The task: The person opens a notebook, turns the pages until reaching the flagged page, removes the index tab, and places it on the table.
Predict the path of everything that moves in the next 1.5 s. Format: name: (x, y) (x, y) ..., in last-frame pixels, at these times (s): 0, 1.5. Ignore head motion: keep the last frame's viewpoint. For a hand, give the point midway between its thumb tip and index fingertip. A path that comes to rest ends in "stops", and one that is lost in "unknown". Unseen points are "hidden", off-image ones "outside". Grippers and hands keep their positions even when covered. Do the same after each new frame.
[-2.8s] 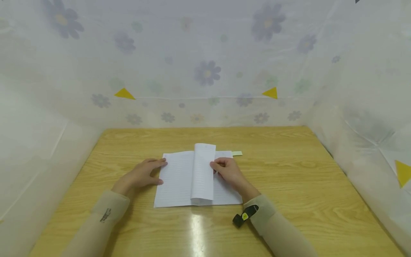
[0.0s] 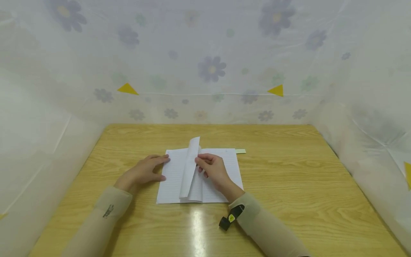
right hand: (197, 159) (188, 171)

